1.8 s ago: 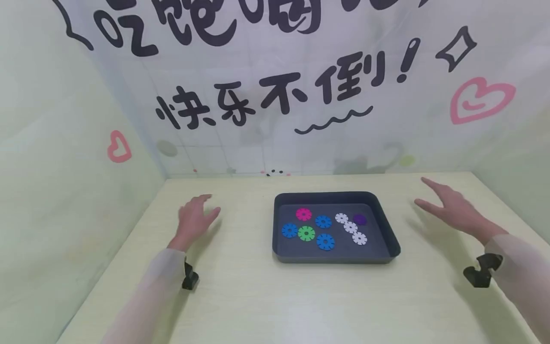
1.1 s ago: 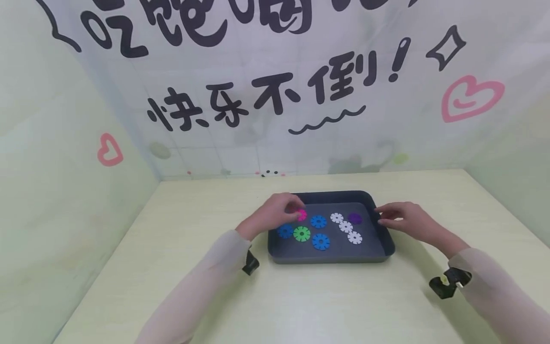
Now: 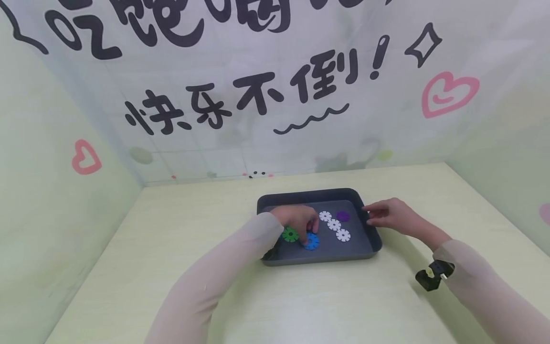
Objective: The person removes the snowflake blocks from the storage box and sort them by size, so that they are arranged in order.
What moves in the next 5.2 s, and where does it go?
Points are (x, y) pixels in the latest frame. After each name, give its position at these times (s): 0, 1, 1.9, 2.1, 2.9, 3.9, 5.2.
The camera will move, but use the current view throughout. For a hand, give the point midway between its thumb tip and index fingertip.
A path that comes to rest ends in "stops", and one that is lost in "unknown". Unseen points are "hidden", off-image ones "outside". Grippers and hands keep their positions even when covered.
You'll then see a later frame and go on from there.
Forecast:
blue snowflake block: (312, 242) (301, 236) (239, 235) (236, 237) (239, 232) (239, 232) hidden
left hand: (312, 240) (302, 231) (240, 233) (237, 233) (241, 229) (241, 229) (291, 211)

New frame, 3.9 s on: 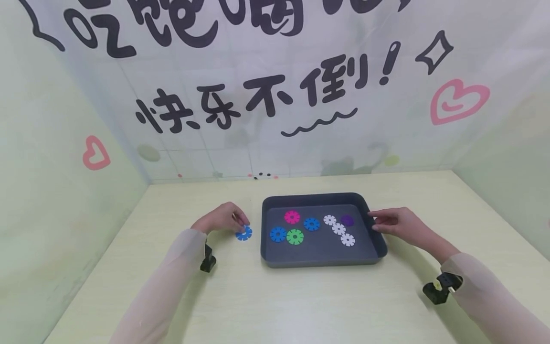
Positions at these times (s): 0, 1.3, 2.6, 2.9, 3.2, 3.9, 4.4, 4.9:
blue snowflake block: (311, 224) (311, 224) (312, 224) (313, 224) (313, 225) (312, 225) (304, 220) (277, 216)
left hand: (246, 230) (297, 213) (314, 225) (315, 225) (314, 225) (313, 220) (303, 216) (278, 212)

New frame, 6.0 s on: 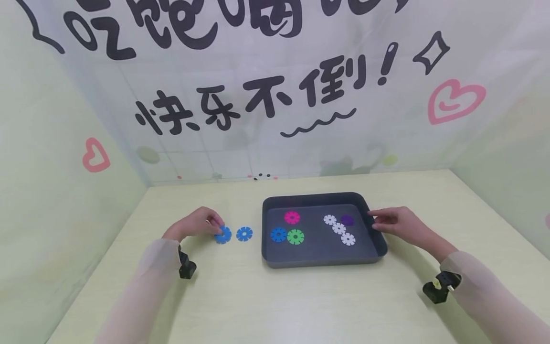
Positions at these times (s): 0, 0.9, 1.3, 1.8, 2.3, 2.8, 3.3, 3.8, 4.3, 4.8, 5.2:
left hand: (221, 231) (222, 232) (238, 226) (275, 224) (290, 227) (302, 234) (302, 235) (302, 237) (300, 237) (300, 236) (297, 229)

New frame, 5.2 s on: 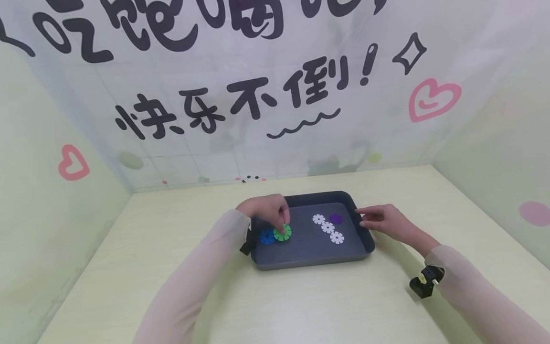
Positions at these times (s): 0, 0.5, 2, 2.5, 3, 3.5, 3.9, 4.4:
green snowflake block: (282, 232) (256, 224) (191, 243) stops
left hand: (286, 230) (258, 222) (192, 241) (194, 241) (222, 233) (261, 236) (271, 236) (270, 236)

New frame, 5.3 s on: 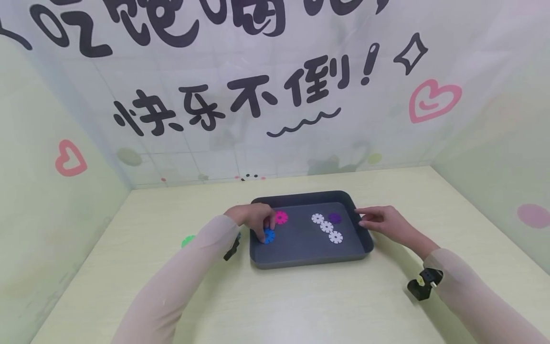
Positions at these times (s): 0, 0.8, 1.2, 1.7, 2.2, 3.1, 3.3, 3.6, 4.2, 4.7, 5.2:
blue snowflake block: (267, 235) (265, 235) (257, 232) (209, 233) (174, 238) (171, 245) stops
left hand: (269, 237) (270, 233) (258, 229) (210, 232) (175, 235) (170, 243) (169, 245) (170, 241) (216, 228) (263, 222) (279, 215)

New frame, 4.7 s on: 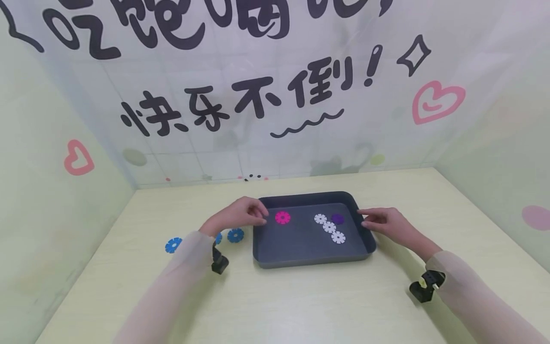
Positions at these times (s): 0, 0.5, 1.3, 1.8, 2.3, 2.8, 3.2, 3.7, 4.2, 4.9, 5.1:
pink snowflake block: (283, 218) (283, 218) (286, 217) (288, 219) (289, 220) (286, 217) (267, 211) (221, 211) (162, 227) (153, 245) (154, 246)
left hand: (267, 221) (282, 215) (289, 216) (288, 219) (288, 224) (286, 214) (267, 208) (219, 210) (161, 226) (151, 243) (152, 244)

